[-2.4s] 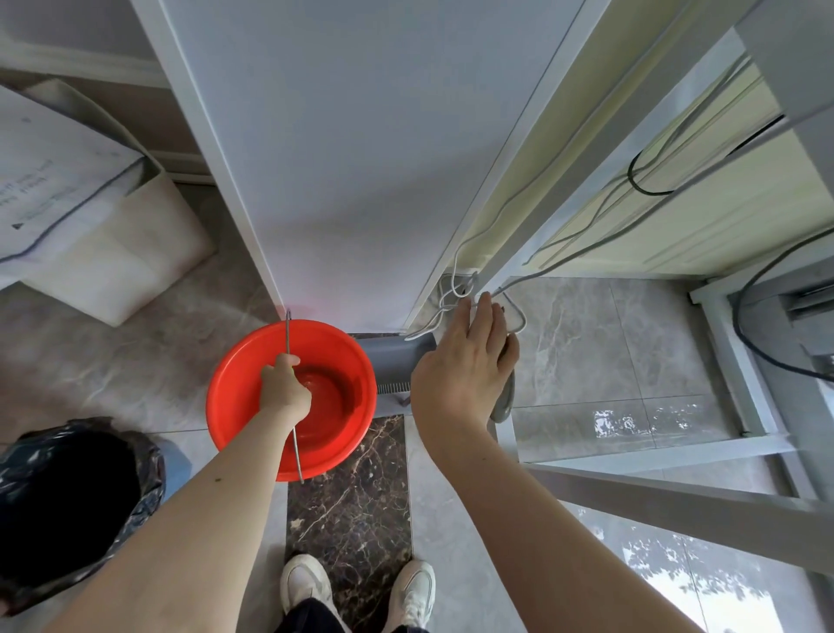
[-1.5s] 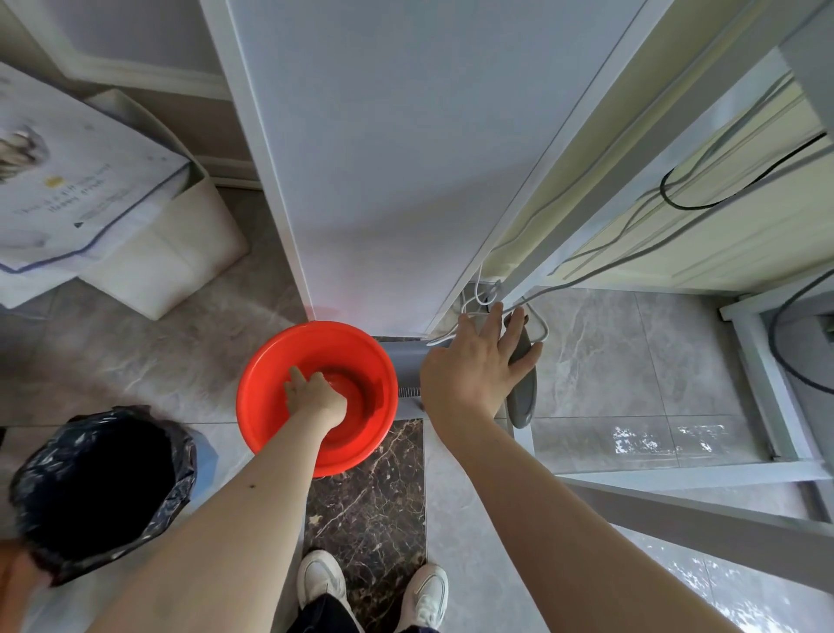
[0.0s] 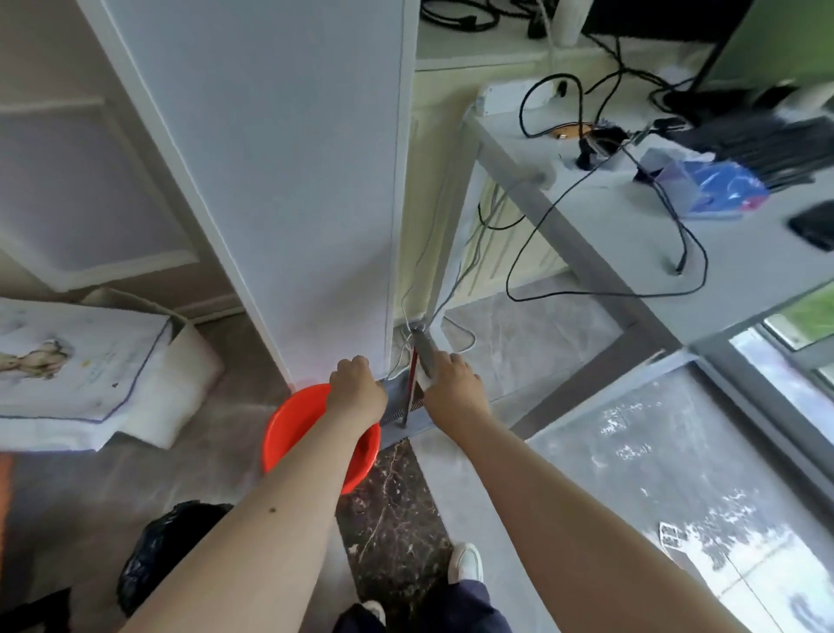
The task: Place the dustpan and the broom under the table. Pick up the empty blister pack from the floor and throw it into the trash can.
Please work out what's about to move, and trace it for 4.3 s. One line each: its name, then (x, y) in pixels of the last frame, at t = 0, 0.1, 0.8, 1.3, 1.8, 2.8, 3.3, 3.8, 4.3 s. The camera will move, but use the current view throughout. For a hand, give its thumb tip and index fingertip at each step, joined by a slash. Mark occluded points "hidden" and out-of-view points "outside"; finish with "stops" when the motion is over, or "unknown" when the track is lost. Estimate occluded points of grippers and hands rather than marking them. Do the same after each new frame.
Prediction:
silver blister pack: (672, 535) (672, 535) (672, 535) (672, 535) (672, 535) (672, 535) (672, 535) (678, 541) (692, 553)
left hand: (371, 382)/(361, 364) (387, 388)/(376, 367) (677, 547)/(667, 503) outside outside (763, 537)/(752, 524) (680, 538)/(672, 527) (665, 532)/(660, 525) (679, 540)/(674, 540)
right hand: (440, 388)/(435, 359) (457, 401)/(454, 371) outside/(788, 617) outside outside (818, 582)/(810, 569) (720, 563)/(711, 551) (694, 551)/(696, 548) (710, 566)/(708, 561)

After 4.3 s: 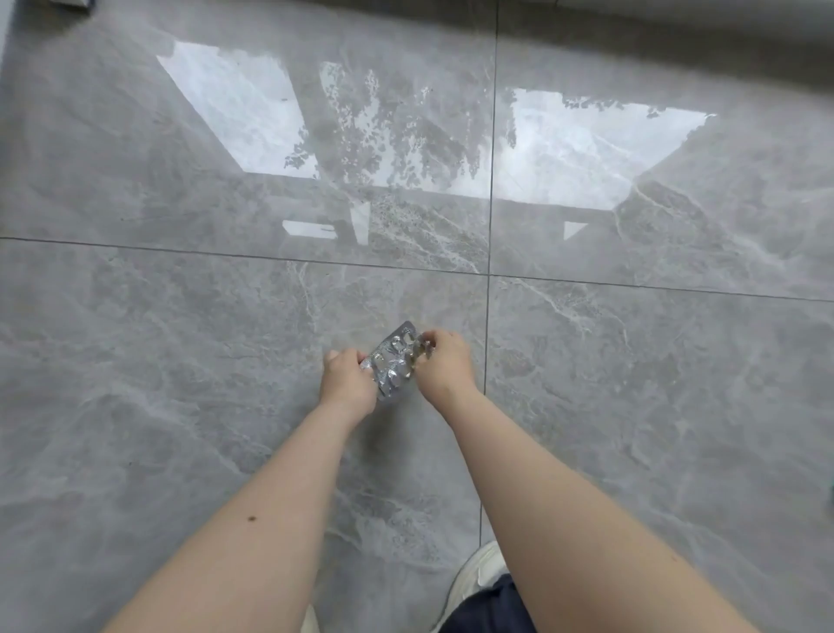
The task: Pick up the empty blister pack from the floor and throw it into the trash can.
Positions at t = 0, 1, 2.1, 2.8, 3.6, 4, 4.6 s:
silver blister pack: (395, 359) outside outside outside outside outside outside
left hand: (363, 365)/(364, 366) outside outside outside outside outside outside
right hand: (425, 355)/(422, 336) outside outside outside outside outside outside

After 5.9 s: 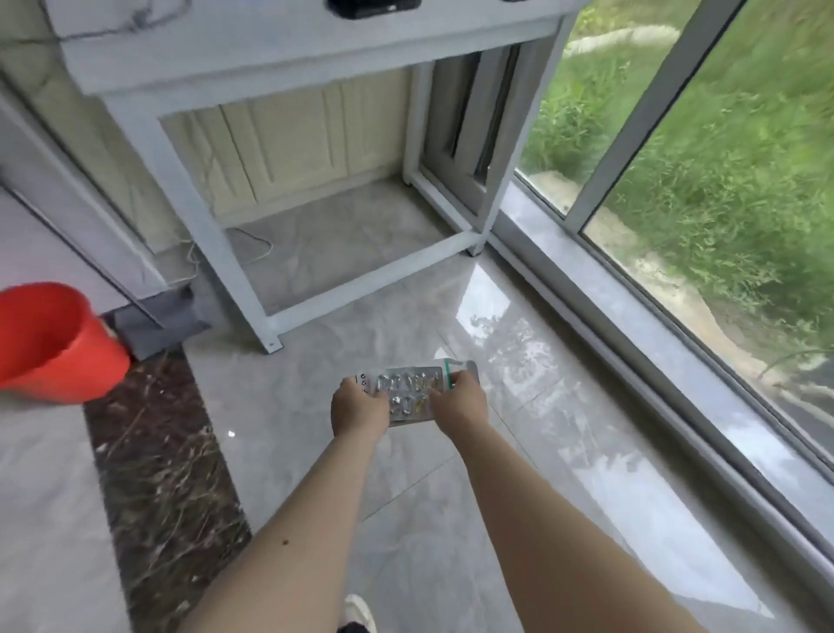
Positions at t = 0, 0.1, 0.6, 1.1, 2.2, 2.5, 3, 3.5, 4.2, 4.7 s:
silver blister pack: (407, 394) (366, 380) (204, 321) outside outside outside outside hidden hidden hidden
white and green medicine box: (417, 390) (381, 376) (235, 323) (42, 396) outside outside outside outside stops
left hand: (379, 387)/(362, 386) (340, 376)/(322, 377) (172, 332)/(162, 344) outside outside outside outside outside outside outside
right hand: (438, 386)/(440, 386) (399, 368)/(403, 370) (229, 284)/(240, 299) outside/(11, 354) outside outside outside outside outside outside

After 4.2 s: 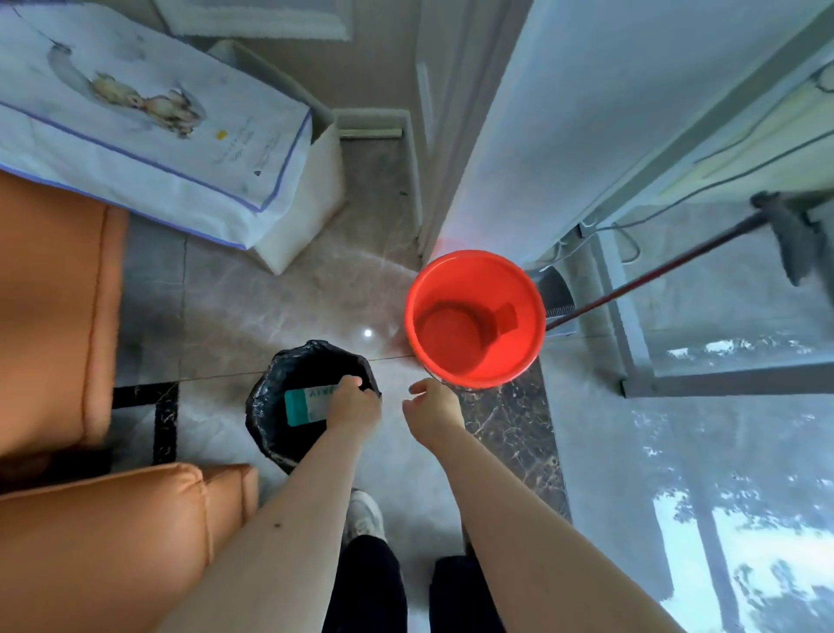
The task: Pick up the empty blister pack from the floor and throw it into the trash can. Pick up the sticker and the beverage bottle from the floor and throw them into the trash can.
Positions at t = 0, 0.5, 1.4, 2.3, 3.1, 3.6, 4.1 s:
left hand: (363, 392)/(356, 381) (593, 483)/(579, 469) outside outside outside outside outside
right hand: (411, 402)/(410, 390) (652, 526)/(637, 509) outside outside outside outside outside

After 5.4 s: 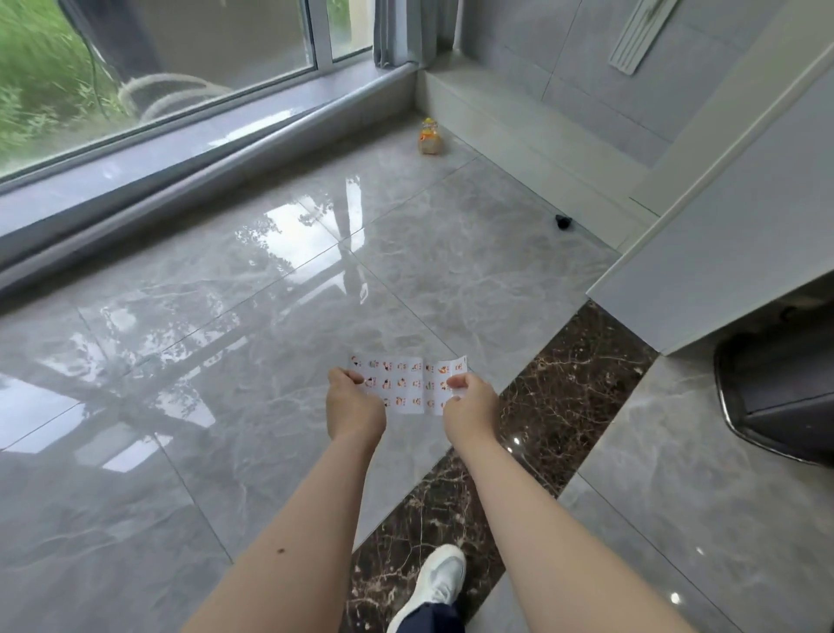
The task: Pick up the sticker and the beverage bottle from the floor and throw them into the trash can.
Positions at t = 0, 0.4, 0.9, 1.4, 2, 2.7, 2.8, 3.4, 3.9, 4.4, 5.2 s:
white sticker sheet: (408, 385) (457, 284) (419, 182) (412, 110) (437, 54) (433, 51) (435, 53) (433, 103) (429, 130) (428, 126) (407, 42)
orange-labelled beverage bottle with yellow cap: (429, 137) (429, 137) (429, 137) (429, 137) (429, 137) (429, 137) (429, 137) (429, 137) (429, 137) (429, 135) (410, 58)
left hand: (358, 399)/(358, 382) (414, 297)/(414, 283) (381, 195)/(380, 184) (381, 122)/(378, 111) (413, 61)/(400, 55) (422, 58)/(410, 58) (425, 61)/(416, 65) (429, 106)/(425, 110) (423, 130)/(418, 134) (422, 126)/(422, 133) (402, 46)/(401, 57)
right hand: (465, 402)/(451, 382) (509, 296)/(494, 284) (465, 197)/(452, 190) (449, 125)/(441, 119) (464, 64)/(460, 61) (452, 59)/(454, 56) (455, 60)/(458, 53) (450, 107)/(447, 110) (441, 135)/(442, 140) (439, 132)/(435, 131) (422, 43)/(418, 51)

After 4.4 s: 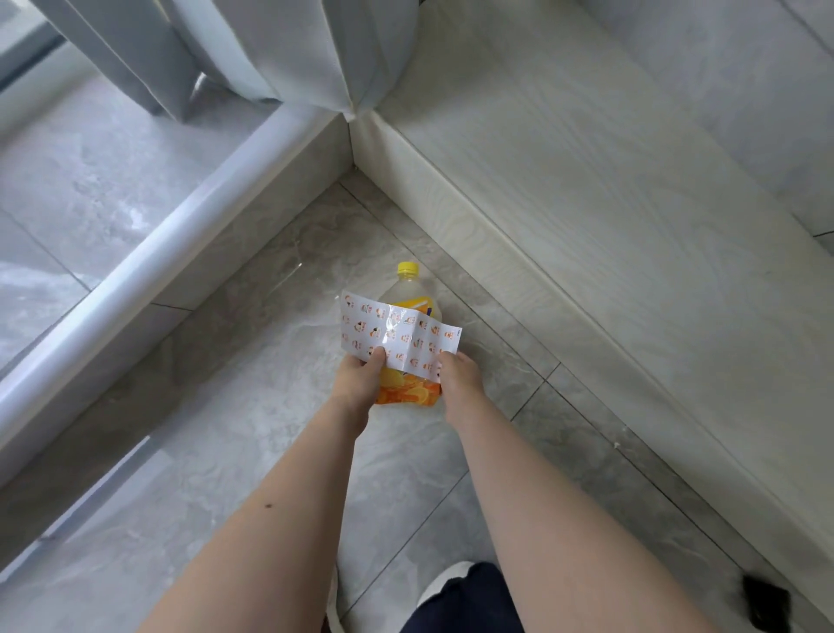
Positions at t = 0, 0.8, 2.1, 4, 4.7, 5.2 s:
white sticker sheet: (400, 337) (121, 489) hidden hidden hidden hidden
orange-labelled beverage bottle with yellow cap: (408, 342) (225, 453) hidden hidden hidden hidden
left hand: (380, 349)/(383, 347) (39, 607)/(125, 526) unknown
right hand: (438, 362)/(425, 354) (274, 504)/(255, 498) unknown

